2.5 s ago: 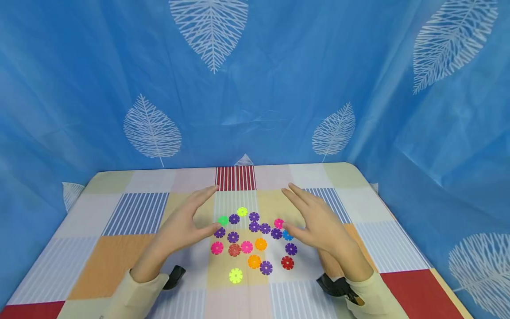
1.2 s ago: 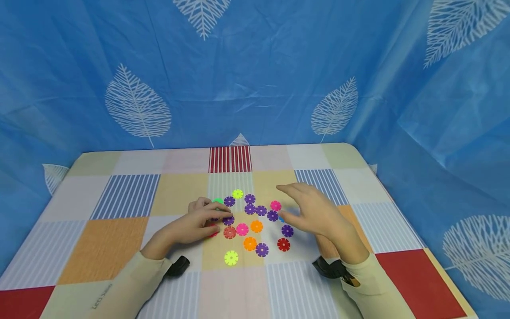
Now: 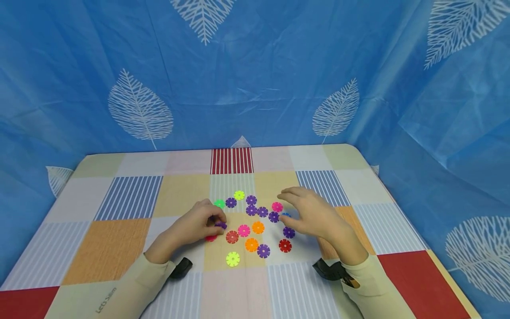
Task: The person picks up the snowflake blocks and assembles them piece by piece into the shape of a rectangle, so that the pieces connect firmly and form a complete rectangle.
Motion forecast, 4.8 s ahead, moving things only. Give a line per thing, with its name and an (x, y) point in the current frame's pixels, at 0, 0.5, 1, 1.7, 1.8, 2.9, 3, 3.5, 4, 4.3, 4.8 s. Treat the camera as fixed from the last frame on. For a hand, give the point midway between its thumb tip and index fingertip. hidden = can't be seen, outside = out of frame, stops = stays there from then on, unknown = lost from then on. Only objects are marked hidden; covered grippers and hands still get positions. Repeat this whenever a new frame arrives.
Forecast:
purple snowflake block: (222, 225) (224, 217) (228, 219) (229, 220) (229, 220) (237, 220) (237, 220) (239, 220) (243, 227) (242, 230) (240, 225)
left hand: (226, 230) (230, 222) (233, 223) (234, 225) (234, 225) (243, 225) (244, 225) (244, 224) (245, 231) (245, 233) (244, 227)
right hand: (281, 209) (272, 217) (259, 231) (262, 229) (261, 229) (259, 224) (258, 224) (258, 224) (258, 229) (256, 230) (259, 225)

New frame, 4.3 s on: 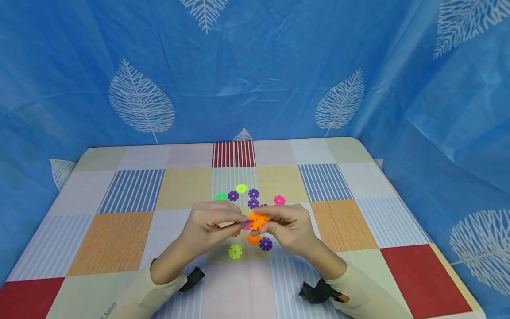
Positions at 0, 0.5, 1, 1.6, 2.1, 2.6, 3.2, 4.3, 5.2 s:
purple snowflake block: (245, 222) (243, 216) (228, 207) (227, 205) (227, 204) (222, 203) (223, 205) (233, 212) (238, 222)
orange snowflake block: (258, 221) (256, 217) (241, 203) (240, 208) (240, 204) (236, 203) (238, 204) (246, 212) (251, 221)
purple snowflake block: (265, 244) (265, 244) (265, 244) (265, 244) (265, 244) (265, 244) (267, 239) (271, 208) (267, 221)
left hand: (247, 225) (246, 219) (233, 211) (234, 208) (249, 208) (245, 205) (246, 207) (255, 216) (259, 223)
right hand: (259, 222) (262, 217) (269, 203) (265, 209) (269, 208) (266, 243) (269, 240) (268, 213) (267, 225)

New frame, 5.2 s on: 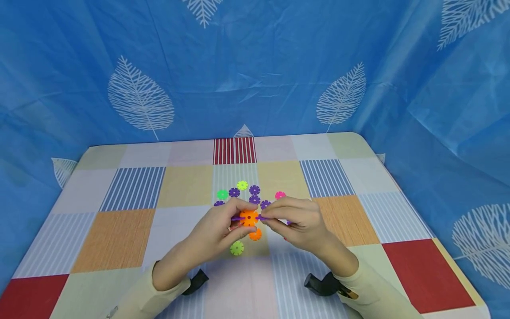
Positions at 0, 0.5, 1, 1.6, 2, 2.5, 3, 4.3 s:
orange snowflake block: (249, 218) (249, 218) (244, 213) (241, 218) (234, 213) (227, 206) (226, 207) (233, 213)
purple snowflake block: (264, 218) (262, 219) (260, 213) (254, 218) (249, 212) (242, 203) (242, 204) (249, 211)
red snowflake block: (289, 234) (289, 234) (289, 234) (289, 234) (289, 234) (289, 234) (290, 234) (265, 209)
left hand: (258, 220) (259, 221) (255, 217) (257, 221) (252, 217) (245, 208) (244, 209) (251, 215)
right hand: (265, 221) (263, 221) (265, 216) (262, 220) (266, 205) (287, 225) (291, 236) (270, 208)

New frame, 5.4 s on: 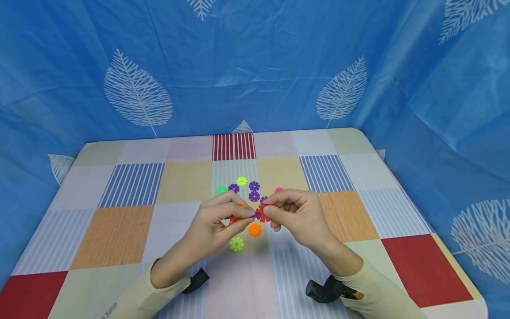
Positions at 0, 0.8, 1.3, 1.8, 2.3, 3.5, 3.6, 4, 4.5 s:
orange snowflake block: (236, 216) (225, 207) (225, 207) (224, 206) (222, 204) (225, 208) (225, 209) (229, 212) (228, 214)
purple snowflake block: (254, 215) (242, 204) (242, 205) (241, 203) (239, 201) (242, 206) (242, 206) (245, 211) (245, 210)
red snowflake block: (263, 213) (256, 203) (255, 203) (254, 201) (251, 199) (255, 203) stops
orange snowflake block: (254, 229) (254, 229) (257, 233) (260, 222) (269, 204) (272, 203) (271, 203) (271, 209) (268, 208)
left hand: (255, 220) (244, 209) (244, 210) (243, 208) (241, 206) (245, 211) stops
right hand: (266, 209) (259, 223) (257, 237) (262, 226) (274, 207) (274, 205) (275, 206) (273, 210) (272, 210)

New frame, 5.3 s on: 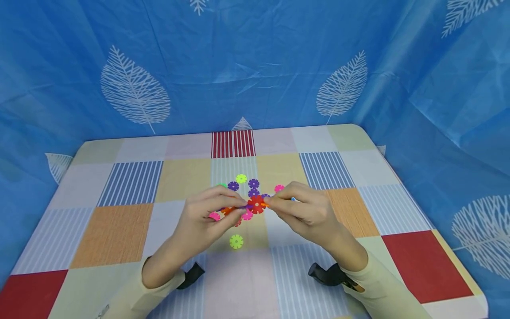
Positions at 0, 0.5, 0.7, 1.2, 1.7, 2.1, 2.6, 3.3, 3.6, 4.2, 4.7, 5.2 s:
orange snowflake block: (228, 211) (225, 211) (224, 213) (219, 211) (217, 210) (220, 210) (222, 214) (218, 214) stops
purple snowflake block: (245, 207) (238, 210) (236, 212) (233, 209) (231, 207) (232, 208) (229, 208) (226, 211) (227, 214) stops
red snowflake block: (257, 205) (250, 209) (249, 211) (246, 207) (243, 205) (244, 204) (238, 201) (233, 208) stops
orange snowflake block: (268, 205) (266, 209) (264, 210) (258, 205) (256, 204) (257, 204) (247, 193) (248, 203) (251, 205) (252, 211) (252, 213) (249, 209)
purple snowflake block: (291, 213) (291, 213) (291, 213) (291, 213) (291, 213) (292, 214) (286, 212) (276, 210) (266, 198) (260, 204) (255, 203) (258, 201)
left hand: (247, 208) (251, 212) (253, 215) (248, 213) (246, 209) (246, 209) (249, 204) (249, 207) (251, 212) (251, 217) (251, 219) (251, 213)
right hand: (270, 208) (265, 211) (263, 213) (266, 205) (290, 212) (294, 214) (287, 213) (279, 210) (274, 199) (272, 208) (270, 213) (266, 205)

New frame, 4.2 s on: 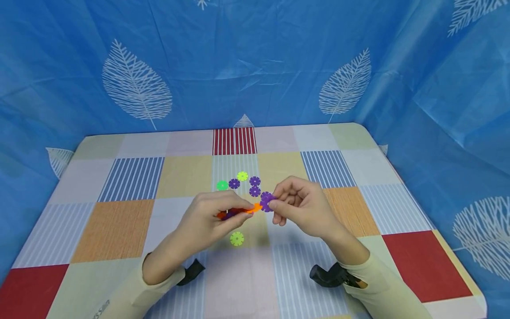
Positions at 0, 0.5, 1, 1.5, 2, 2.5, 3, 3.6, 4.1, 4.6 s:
red snowflake block: (237, 211) (238, 210) (238, 208) (241, 212) (236, 208) (230, 201) (231, 202) (232, 204) (236, 212) (234, 213)
orange snowflake block: (254, 209) (254, 211) (252, 207) (252, 208) (248, 208) (243, 199) (245, 200) (246, 202) (240, 206) (240, 210)
purple snowflake block: (268, 203) (264, 204) (266, 200) (264, 201) (263, 203) (258, 194) (258, 193) (261, 199) (252, 202) (251, 204)
blue snowflake block: (289, 198) (289, 198) (289, 198) (289, 198) (289, 198) (289, 198) (290, 197) (284, 197) (275, 195) (267, 202)
left hand: (253, 215) (253, 217) (253, 211) (242, 197) (251, 213) (245, 206) (246, 206) (245, 205) (257, 204) (257, 208)
right hand: (275, 206) (272, 211) (269, 203) (268, 203) (266, 203) (286, 189) (292, 198) (287, 198) (278, 197) (273, 206)

